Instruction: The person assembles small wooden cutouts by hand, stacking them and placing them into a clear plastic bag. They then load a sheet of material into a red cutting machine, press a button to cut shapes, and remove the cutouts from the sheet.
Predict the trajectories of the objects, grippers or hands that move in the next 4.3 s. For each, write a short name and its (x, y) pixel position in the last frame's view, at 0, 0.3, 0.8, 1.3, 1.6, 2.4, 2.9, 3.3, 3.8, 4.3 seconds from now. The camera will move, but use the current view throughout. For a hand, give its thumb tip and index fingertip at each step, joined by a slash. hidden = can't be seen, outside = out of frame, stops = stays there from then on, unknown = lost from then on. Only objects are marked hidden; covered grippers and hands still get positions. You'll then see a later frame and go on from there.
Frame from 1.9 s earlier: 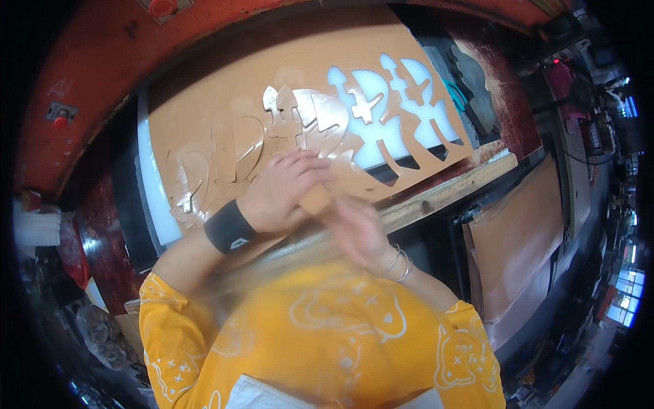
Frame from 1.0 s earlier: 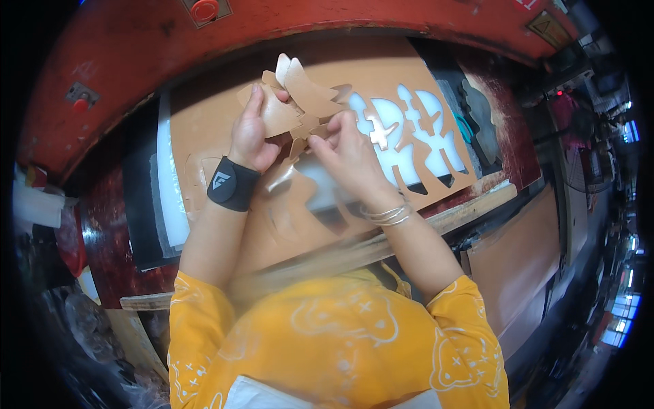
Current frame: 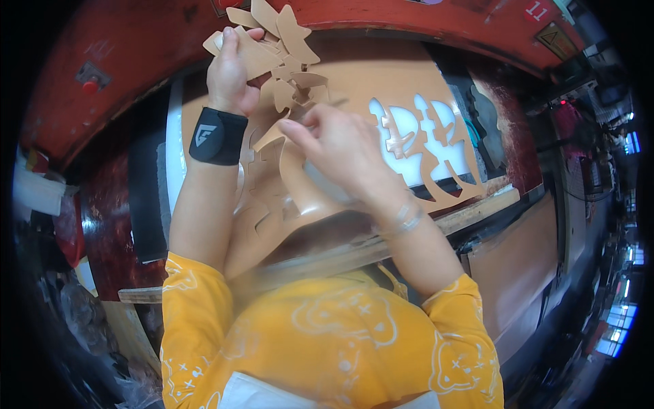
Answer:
bunch of tan cutouts: (274, 56) (264, 45) (249, 90) (297, 212) (287, 155) (293, 185) (213, 63) (223, 87) (212, 85) (175, 44)
large tan die-cut sheet: (342, 133) (337, 135) (310, 155) (310, 155) (310, 155) (312, 145) (320, 146) (285, 156) stops
left hand: (225, 30)/(259, 29) (201, 22)/(231, 16) (254, 125)/(259, 110) (281, 204)/(293, 199) (290, 157)/(295, 153) (279, 174)/(297, 174) (162, 52)/(181, 38) (188, 62)/(210, 51) (186, 68)/(208, 60) (141, 31)/(164, 21)
right hand: (304, 125)/(314, 130) (317, 162)/(317, 146) (343, 272)/(330, 255) (326, 271)/(308, 254) (317, 258)/(307, 250) (306, 237)/(298, 231) (310, 252)/(314, 246) (264, 174)/(253, 145) (236, 135)/(235, 128) (266, 200)/(263, 183)

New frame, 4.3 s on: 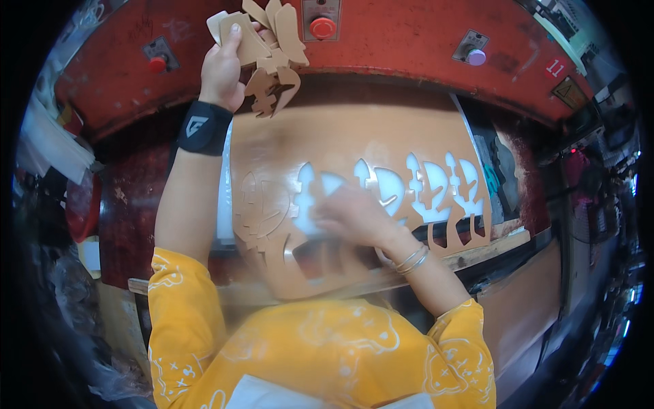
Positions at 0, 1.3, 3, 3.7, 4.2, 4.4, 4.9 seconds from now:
bunch of tan cutouts: (266, 53) (220, 190) (260, 226) (254, 211) (251, 211) (254, 209) (264, 201)
large tan die-cut sheet: (358, 172) (336, 184) (331, 190) (325, 178) (330, 181) (331, 182) (337, 184)
left hand: (238, 28)/(258, 27) (235, 212)/(240, 197) (256, 249)/(257, 234) (255, 216)/(257, 197) (249, 222)/(252, 214) (254, 226)/(258, 223) (261, 216)/(258, 198)
right hand: (324, 215)/(325, 200) (298, 294)/(297, 289) (285, 268)/(300, 260) (297, 257)/(300, 244) (250, 257)/(257, 259) (257, 234)/(252, 245) (275, 252)/(279, 254)

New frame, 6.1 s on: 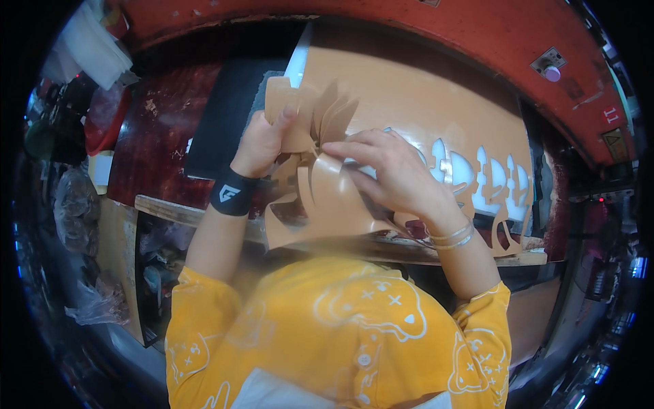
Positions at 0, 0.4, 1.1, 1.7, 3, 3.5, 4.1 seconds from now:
bunch of tan cutouts: (312, 123) (328, 121) (352, 107) (300, 67) (353, 53) (304, 70) (173, 130)
large tan die-cut sheet: (409, 138) (415, 140) (426, 145) (429, 150) (429, 150) (429, 150) (408, 145)
left hand: (296, 111)/(306, 106) (326, 134)/(330, 118) (352, 105)/(349, 102) (274, 25)/(284, 24) (344, 76)/(333, 28) (289, 56)/(298, 42) (221, 186)/(194, 159)
right hand: (361, 170)/(333, 148) (373, 157)/(366, 131) (331, 220)/(346, 213) (381, 213)/(378, 192) (358, 83)/(381, 49) (389, 81)/(398, 48) (510, 210)/(516, 201)

